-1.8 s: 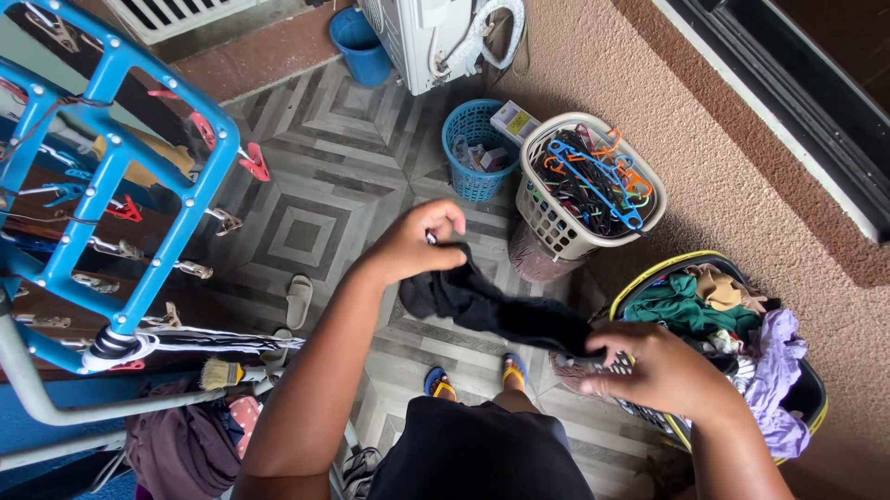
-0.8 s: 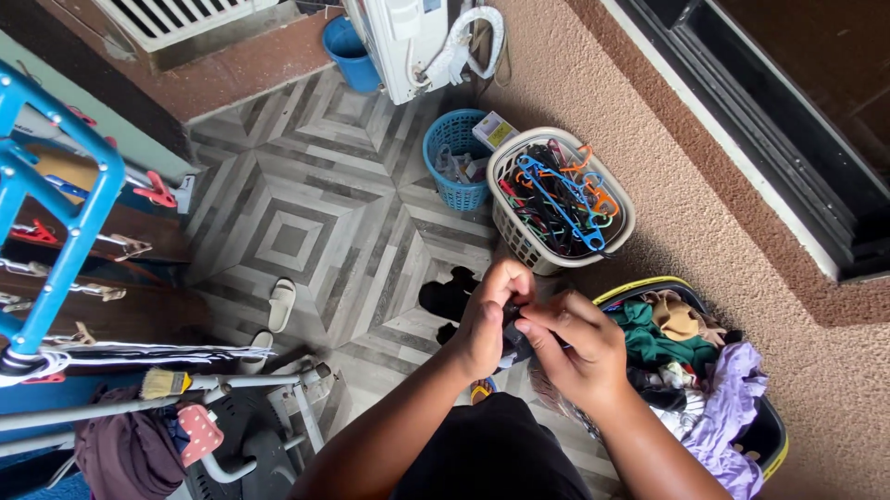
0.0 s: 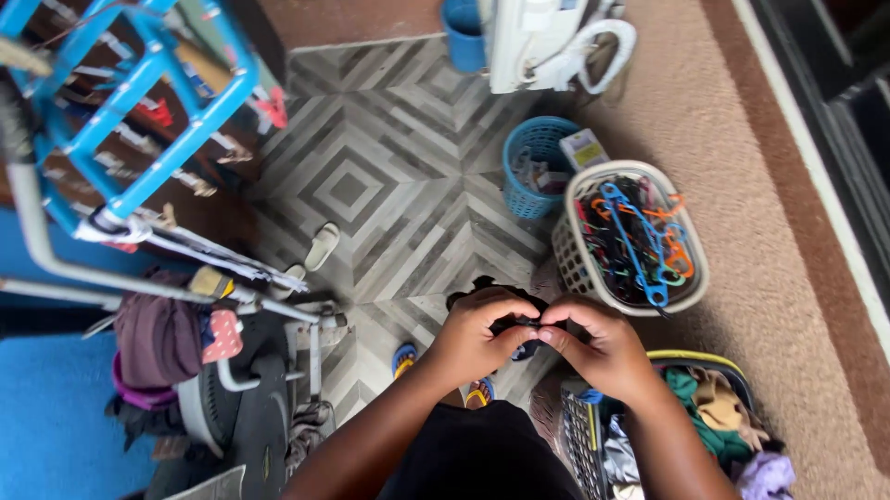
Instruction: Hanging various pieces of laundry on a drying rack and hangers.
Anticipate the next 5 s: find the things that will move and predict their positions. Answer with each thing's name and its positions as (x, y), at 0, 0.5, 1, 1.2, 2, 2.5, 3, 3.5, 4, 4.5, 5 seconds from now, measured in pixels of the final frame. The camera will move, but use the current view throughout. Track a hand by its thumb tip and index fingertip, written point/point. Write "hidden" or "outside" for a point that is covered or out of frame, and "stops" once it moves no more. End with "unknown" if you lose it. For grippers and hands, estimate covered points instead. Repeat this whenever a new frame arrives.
black underwear: (512, 312) (428, 297) (363, 215) (361, 185) (351, 141) (349, 132) (357, 140) (324, 137) stops
lavender underwear: (768, 476) (768, 476) (768, 476) (768, 476) (768, 476) (768, 476) (768, 476) (768, 476) (768, 476) outside outside
left hand: (535, 332)/(534, 313) (392, 252)/(390, 248) (340, 194)/(338, 192) (318, 141)/(315, 136) (290, 88)/(290, 84) (295, 90)/(288, 86) (279, 83)/(275, 71) (363, 219)/(363, 224) (499, 276)/(503, 270) (625, 390)/(632, 383) (672, 477)/(674, 468)
right hand: (544, 335)/(544, 324) (385, 199)/(382, 180) (348, 89)/(347, 76) (313, 56)/(309, 27) (265, 51)/(256, 49) (264, 43)/(259, 47) (295, 72)/(264, 40) (473, 135)/(469, 125) (640, 410)/(639, 403) outside outside

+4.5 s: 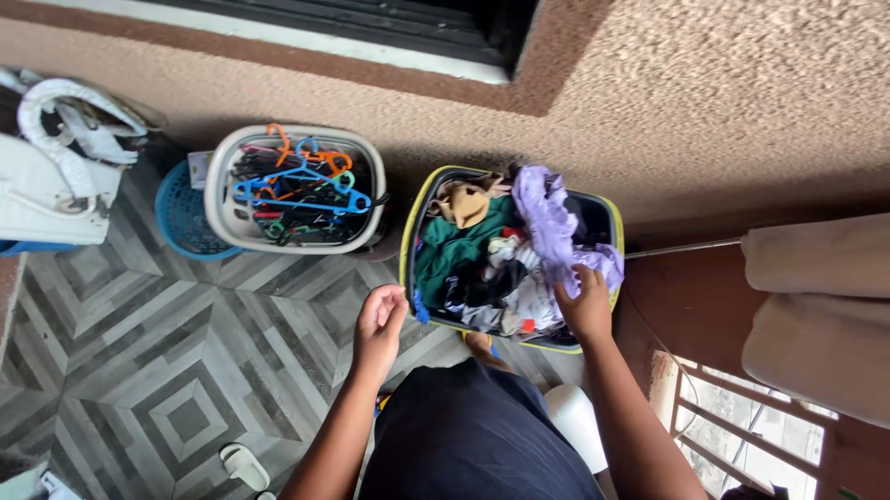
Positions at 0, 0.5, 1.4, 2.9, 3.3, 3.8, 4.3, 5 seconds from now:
lavender underwear: (552, 229) (563, 222) (534, 281) outside (185, 496) (190, 470) outside outside
left hand: (404, 304)/(401, 293) (498, 280)/(496, 269) (519, 342)/(534, 332) (45, 497)/(43, 472) (124, 478)/(104, 467) (232, 473)/(229, 439) outside outside
right hand: (555, 284)/(571, 267) (535, 291)/(539, 278) (522, 247)/(527, 248) (252, 336)/(232, 321) (261, 312)/(234, 292) (249, 317)/(229, 313) (212, 379)/(204, 371) (240, 347)/(218, 352)

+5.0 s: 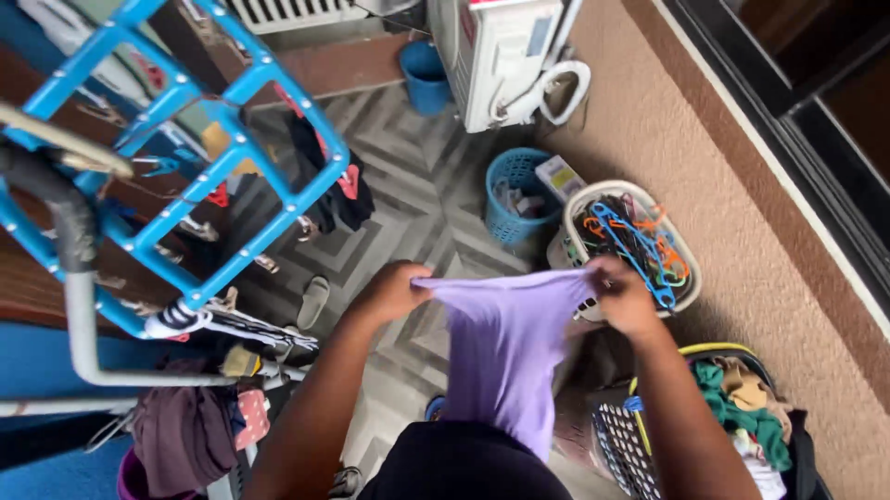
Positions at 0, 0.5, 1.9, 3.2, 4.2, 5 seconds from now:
lavender underwear: (503, 340) (449, 303) (394, 275) (326, 273) stops
grey and black underwear: (658, 432) (658, 432) (658, 432) (658, 432) (650, 445) (705, 430)
left hand: (430, 293)/(431, 281) (377, 312)/(362, 306) (345, 260)/(345, 260) (567, 343)/(567, 321) (668, 433)/(667, 422) (709, 416)/(701, 416)
right hand: (590, 283)/(585, 271) (525, 232)/(526, 227) (333, 231)/(324, 223) (695, 429)/(698, 420) outside/(734, 476) (718, 447)/(720, 437)

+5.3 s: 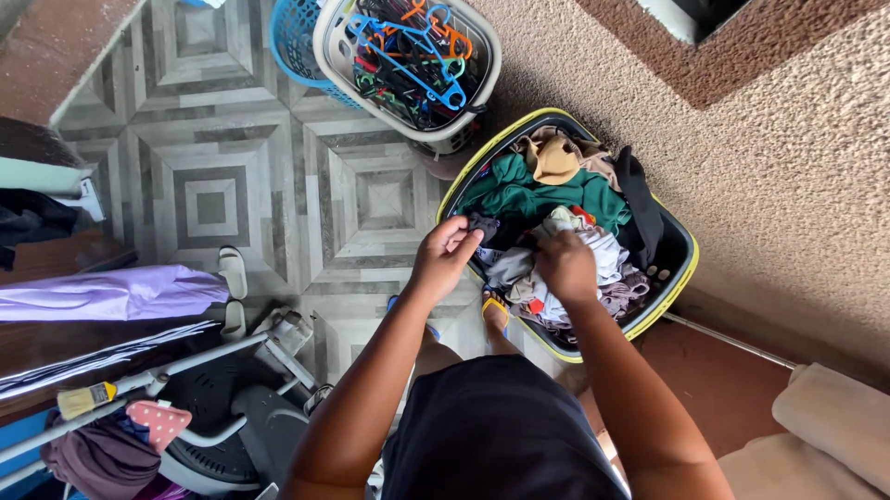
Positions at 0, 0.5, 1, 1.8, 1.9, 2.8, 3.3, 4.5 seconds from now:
grey and black underwear: (487, 243) (502, 252) (520, 247) (537, 271) (547, 266) (598, 288) (589, 248) (500, 331)
tan bra pad: hidden hidden hidden hidden hidden (542, 274) (486, 281) (462, 298)
grey underwear with red-orange waistband: (570, 222) (576, 258) (597, 226) stops
left hand: (480, 235)/(475, 237) (503, 269)/(498, 256) (519, 230)/(511, 218) (501, 227)/(492, 210) (509, 217)/(499, 196) (557, 235)/(591, 190) (568, 186)/(584, 148) (494, 291)/(487, 198)
right hand: (540, 256)/(540, 243) (661, 239)/(666, 236) (523, 300)/(519, 296) (571, 263)/(567, 255) (591, 261)/(588, 248) (641, 337)/(666, 283) (661, 254)/(660, 239) (509, 295)/(478, 248)

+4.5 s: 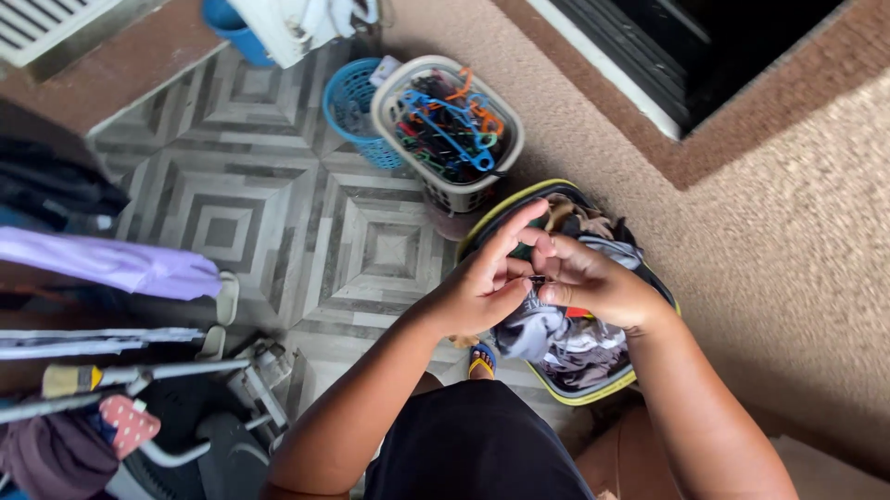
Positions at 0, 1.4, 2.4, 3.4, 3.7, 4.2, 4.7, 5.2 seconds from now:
grey and black underwear: (526, 322) (166, 321) (172, 321) (185, 317) (141, 338) stops
tan bra pad: (463, 339) (460, 336) (460, 336) (460, 336) (460, 336) (460, 336) (460, 336) (434, 320)
left hand: (526, 285)/(535, 204) (67, 323)/(70, 321) (67, 326)/(71, 322) (86, 332)/(80, 327) (234, 357)/(225, 351) (381, 364)/(375, 352) (421, 335)/(417, 324) (410, 322)/(406, 311)
right hand: (538, 290)/(516, 251) (50, 291)/(35, 268) (32, 309)/(39, 300) (110, 312)/(102, 294) (329, 312)/(335, 304) (459, 373)/(465, 364) (465, 355)/(472, 348) (448, 343)/(445, 326)

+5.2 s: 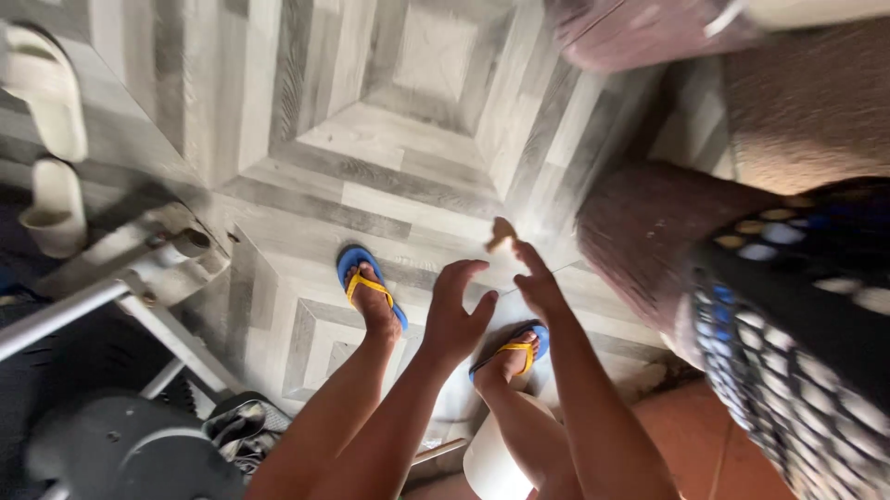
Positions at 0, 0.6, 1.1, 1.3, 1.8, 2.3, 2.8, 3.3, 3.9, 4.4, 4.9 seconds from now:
tan bra pad: (501, 236) hidden outside outside outside outside hidden hidden hidden hidden hidden

